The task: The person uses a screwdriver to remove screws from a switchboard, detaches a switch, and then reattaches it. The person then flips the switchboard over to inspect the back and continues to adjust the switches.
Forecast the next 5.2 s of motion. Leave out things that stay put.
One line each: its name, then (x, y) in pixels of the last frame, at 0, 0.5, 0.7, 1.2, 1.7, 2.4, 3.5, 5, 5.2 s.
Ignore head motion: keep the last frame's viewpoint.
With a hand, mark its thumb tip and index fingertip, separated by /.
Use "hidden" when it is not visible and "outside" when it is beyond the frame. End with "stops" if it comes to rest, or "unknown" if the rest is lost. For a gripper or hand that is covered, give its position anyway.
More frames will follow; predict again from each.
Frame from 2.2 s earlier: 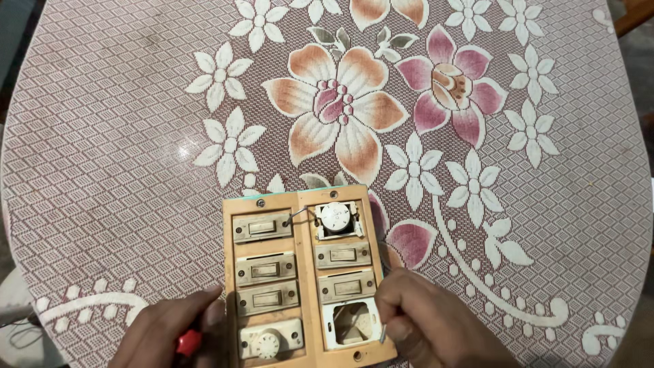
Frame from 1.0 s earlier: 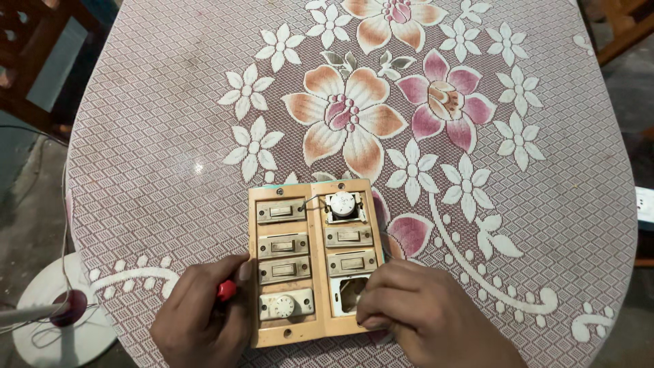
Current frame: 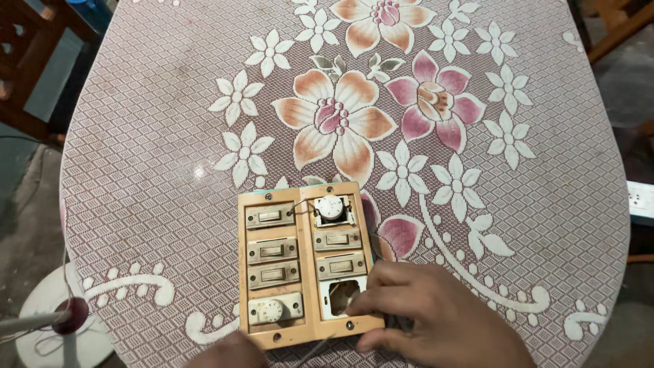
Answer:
red-handled screwdriver: (310, 354) (323, 350) (327, 357) (334, 367) outside hidden hidden (370, 345) (366, 360)
wooden-colored switchboard: (306, 264) (308, 264) (309, 265) (310, 265) (308, 267) (312, 269) (319, 272) (321, 282) (315, 270)
small metal screw: (349, 325) (349, 325) (349, 325) (354, 327) hidden hidden (378, 363) hidden hidden
left hand: (272, 362)/(274, 346) (317, 367)/(312, 366) (321, 365)/(312, 366) outside outside/(357, 352) outside/(382, 338) outside/(375, 352) outside/(407, 353) outside
right hand: (360, 359)/(354, 312) (363, 356)/(356, 315) (364, 357)/(357, 316) (364, 358)/(357, 313) (367, 352)/(357, 308) (371, 352)/(368, 311) (375, 361)/(364, 317) (377, 367)/(356, 311) (377, 345)/(374, 307)

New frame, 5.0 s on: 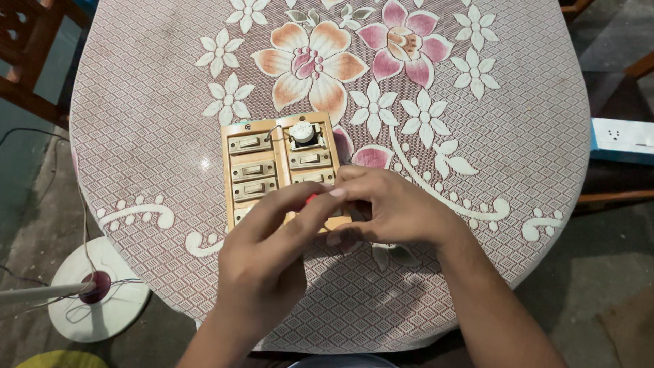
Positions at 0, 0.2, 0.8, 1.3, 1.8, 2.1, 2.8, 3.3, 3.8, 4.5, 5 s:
red-handled screwdriver: (312, 201) (305, 206) (303, 213) (306, 213) hidden hidden hidden (294, 213) (307, 226) (309, 218) (311, 213)
left hand: (311, 229)/(336, 197) (333, 229)/(333, 202) (339, 235)/(339, 202) (331, 236)/(335, 207) (324, 240)/(341, 206) (307, 220)/(313, 190) (295, 228)/(319, 197) (303, 239)/(319, 206) (294, 232)/(325, 193) (297, 230)/(322, 206) (314, 224)/(323, 185)
right hand: (332, 244)/(317, 206) (338, 238)/(337, 211) (336, 243)/(337, 212) (338, 238)/(334, 212) (333, 239)/(330, 211) (335, 242)/(326, 216) (336, 244)/(321, 213) (347, 238)/(329, 215) (353, 209)/(356, 212) (327, 207)/(331, 195) (324, 206)/(326, 185)

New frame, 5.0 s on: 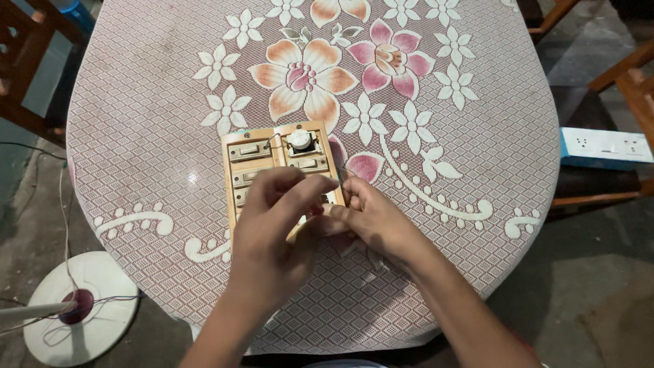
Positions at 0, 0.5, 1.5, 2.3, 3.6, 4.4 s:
left hand: (318, 221)/(328, 183) (336, 238)/(354, 201) (337, 230)/(340, 199) (328, 232)/(333, 198) (316, 234)/(331, 192) (327, 246)/(341, 207)
right hand: (324, 206)/(325, 188) (326, 216)/(327, 192) (329, 212)/(329, 201) (324, 207)/(326, 198) (322, 211)/(326, 194) (329, 220)/(329, 195)

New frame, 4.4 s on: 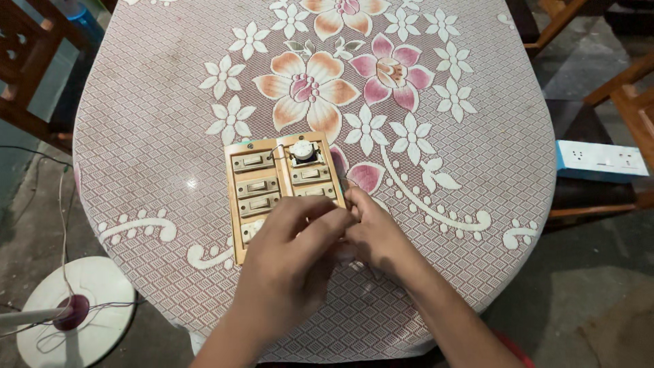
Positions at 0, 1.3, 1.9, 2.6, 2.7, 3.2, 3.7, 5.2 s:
left hand: (333, 254)/(348, 215) (330, 234)/(338, 204) (322, 224)/(321, 201) (314, 245)/(336, 198) (312, 243)/(332, 197) (321, 236)/(334, 197) (318, 239)/(336, 204) (340, 244)/(333, 206)
right hand: (332, 227)/(332, 203) (332, 215)/(335, 210) (325, 221)/(327, 208) (325, 221)/(329, 207) (328, 215)/(329, 207) stops

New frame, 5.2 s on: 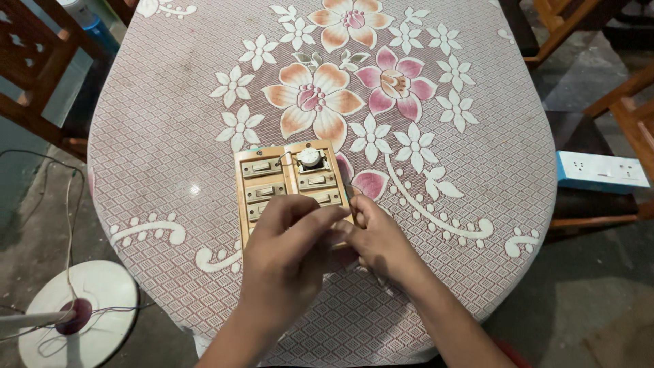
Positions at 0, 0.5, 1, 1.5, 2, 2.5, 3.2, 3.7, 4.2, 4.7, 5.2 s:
left hand: (346, 248)/(341, 211) (337, 242)/(339, 214) (326, 238)/(334, 203) (344, 246)/(343, 208) (327, 233)/(334, 204) (315, 237)/(340, 204) (321, 228)/(336, 199) (326, 233)/(334, 205) (319, 238)/(346, 210) (327, 241)/(343, 216) (325, 243)/(346, 199)

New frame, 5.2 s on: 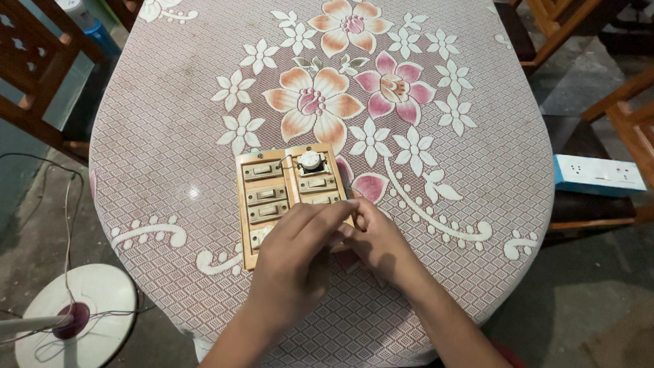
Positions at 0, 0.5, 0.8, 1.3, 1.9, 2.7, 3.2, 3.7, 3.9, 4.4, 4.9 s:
red-handled screwdriver: hidden hidden hidden (329, 222) hidden hidden hidden hidden (316, 221) (316, 222) hidden
left hand: (327, 244)/(348, 201) (343, 248)/(342, 204) (336, 244)/(348, 211) (335, 232)/(337, 199) (337, 244)/(346, 205) (343, 244)/(350, 210) (328, 228)/(329, 201) (339, 246)/(348, 228) (319, 234)/(329, 209) (312, 227)/(324, 200) (307, 240)/(322, 217)

